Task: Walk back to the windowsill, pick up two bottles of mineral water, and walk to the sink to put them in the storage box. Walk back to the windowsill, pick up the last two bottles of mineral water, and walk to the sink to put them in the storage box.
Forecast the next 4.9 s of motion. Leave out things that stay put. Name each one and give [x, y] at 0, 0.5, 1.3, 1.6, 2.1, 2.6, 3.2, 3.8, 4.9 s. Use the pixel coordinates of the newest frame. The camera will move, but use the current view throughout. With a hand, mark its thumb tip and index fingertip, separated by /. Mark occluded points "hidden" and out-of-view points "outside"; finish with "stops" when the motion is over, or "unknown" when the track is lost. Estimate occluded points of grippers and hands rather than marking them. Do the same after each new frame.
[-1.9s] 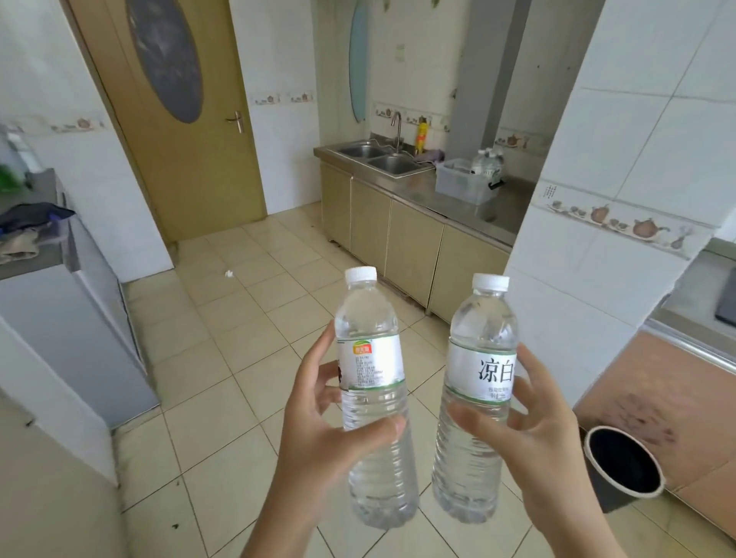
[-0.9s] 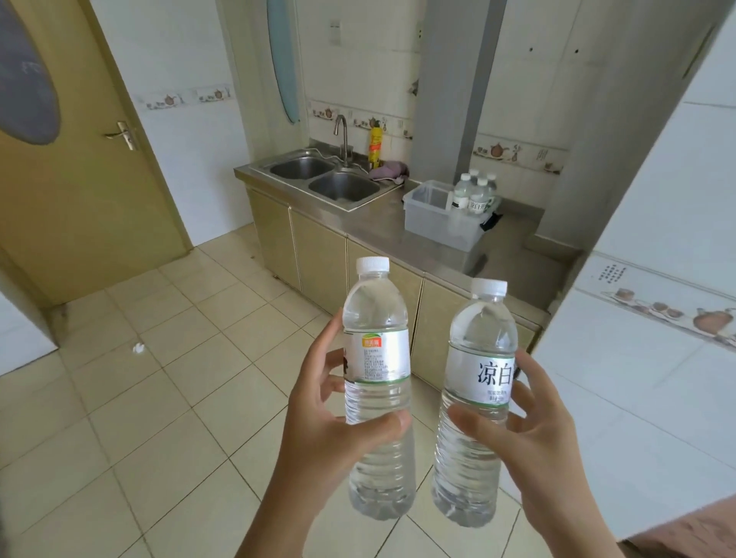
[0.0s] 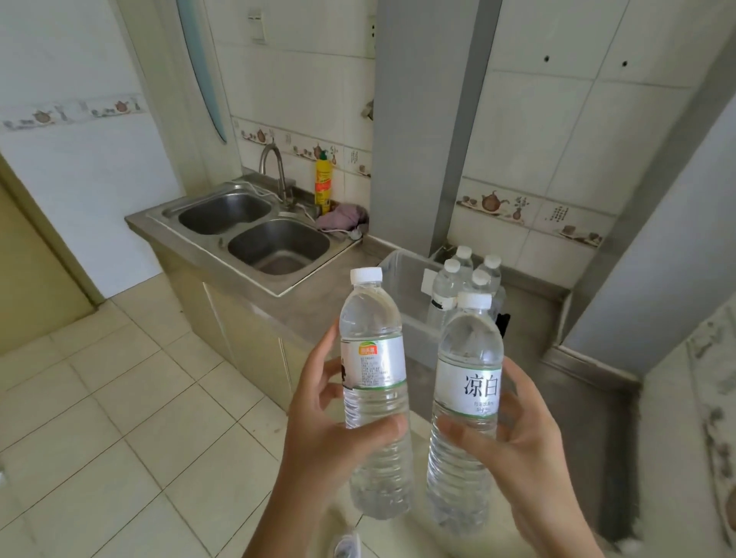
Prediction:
clear water bottle with white cap: [375, 394] [392, 230] [407, 223] [413, 237] [407, 239] [401, 235] [392, 229] hidden hidden
clear water bottle with white cap: [467, 412] [432, 267] [435, 246] [429, 267] [429, 267] [429, 267] [429, 267] hidden hidden
left hand: [406, 438]/[347, 330] [412, 261]/[386, 203] [418, 249]/[408, 220] [421, 263]/[416, 238] [420, 264]/[419, 234] [427, 245]/[434, 222] [441, 293]/[459, 279] outside unknown
right hand: [440, 439]/[483, 354] [407, 264]/[447, 227] [413, 236]/[437, 216] [433, 242]/[439, 224] [425, 248]/[435, 230] [432, 253]/[444, 239] [453, 328]/[478, 317] outside unknown

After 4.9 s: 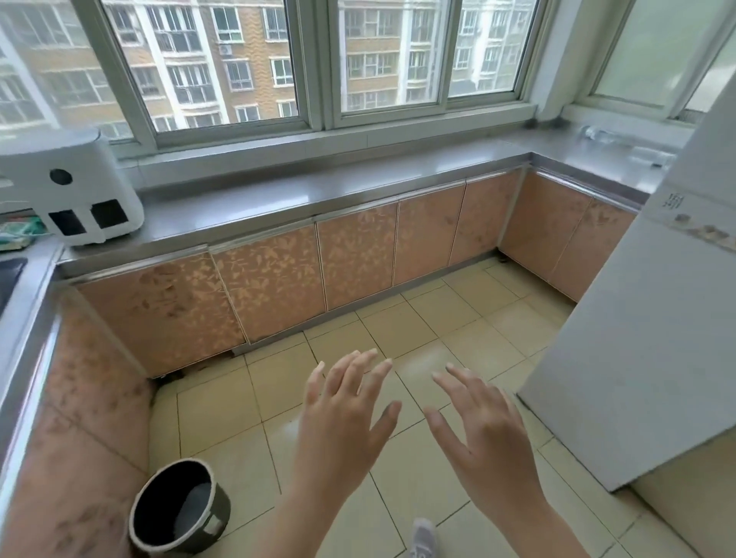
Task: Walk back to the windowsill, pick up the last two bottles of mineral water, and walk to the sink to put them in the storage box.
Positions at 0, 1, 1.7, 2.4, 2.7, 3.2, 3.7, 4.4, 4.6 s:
clear water bottle with white cap: [652, 155] [652, 155] [652, 155] [652, 155] [652, 155] [652, 155] [652, 155] [649, 150] [631, 156]
left hand: [394, 402]/[383, 369] [438, 175]/[434, 172] [506, 136]/[499, 136] [550, 120]/[546, 121] [563, 117]/[559, 118] [592, 117]/[588, 117] [613, 129]/[612, 125] [609, 135]/[605, 137] [600, 145]/[603, 142]
right hand: [433, 411]/[433, 382] [455, 180]/[463, 182] [516, 144]/[524, 143] [560, 127]/[570, 124] [572, 123]/[580, 123] [604, 126]/[612, 123] [628, 137]/[640, 137] [629, 146]/[629, 150] [628, 152]/[638, 148]

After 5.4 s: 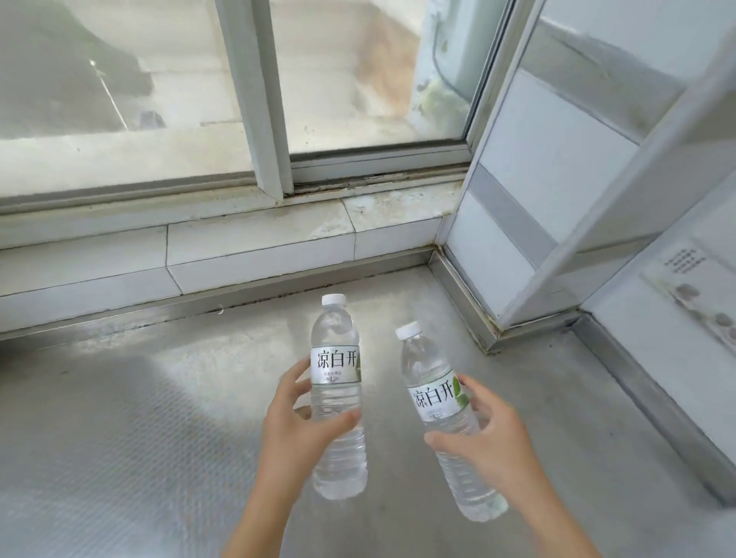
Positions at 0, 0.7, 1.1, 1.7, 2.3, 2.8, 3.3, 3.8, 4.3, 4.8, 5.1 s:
clear water bottle with white cap: [337, 397] outside hidden hidden hidden hidden hidden hidden hidden hidden hidden
clear water bottle with white cap: [450, 422] outside hidden hidden hidden hidden hidden hidden hidden hidden hidden
left hand: [360, 420]/[318, 353] outside unknown
right hand: [424, 449]/[447, 383] outside unknown

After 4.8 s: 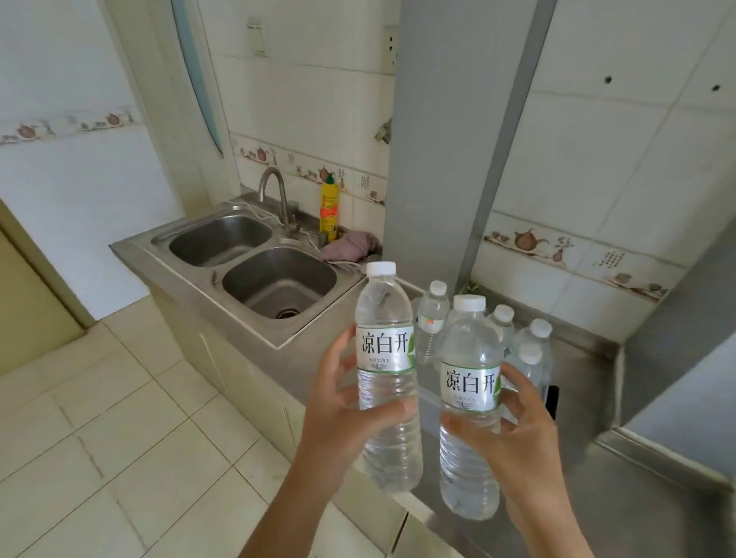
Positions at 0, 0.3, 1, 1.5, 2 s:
clear water bottle with white cap: [388, 377] [411, 308] [420, 328] [417, 339] [421, 334]
clear water bottle with white cap: [469, 407] [463, 336] [442, 340] stops
left hand: [413, 419]/[361, 326] [428, 329]/[409, 289] [424, 346]/[420, 312] [413, 354]/[416, 303] [406, 334]/[422, 301]
right hand: [440, 423]/[490, 363] [436, 353]/[470, 310] [430, 344]/[444, 317] [430, 345]/[453, 313] [429, 339]/[447, 309]

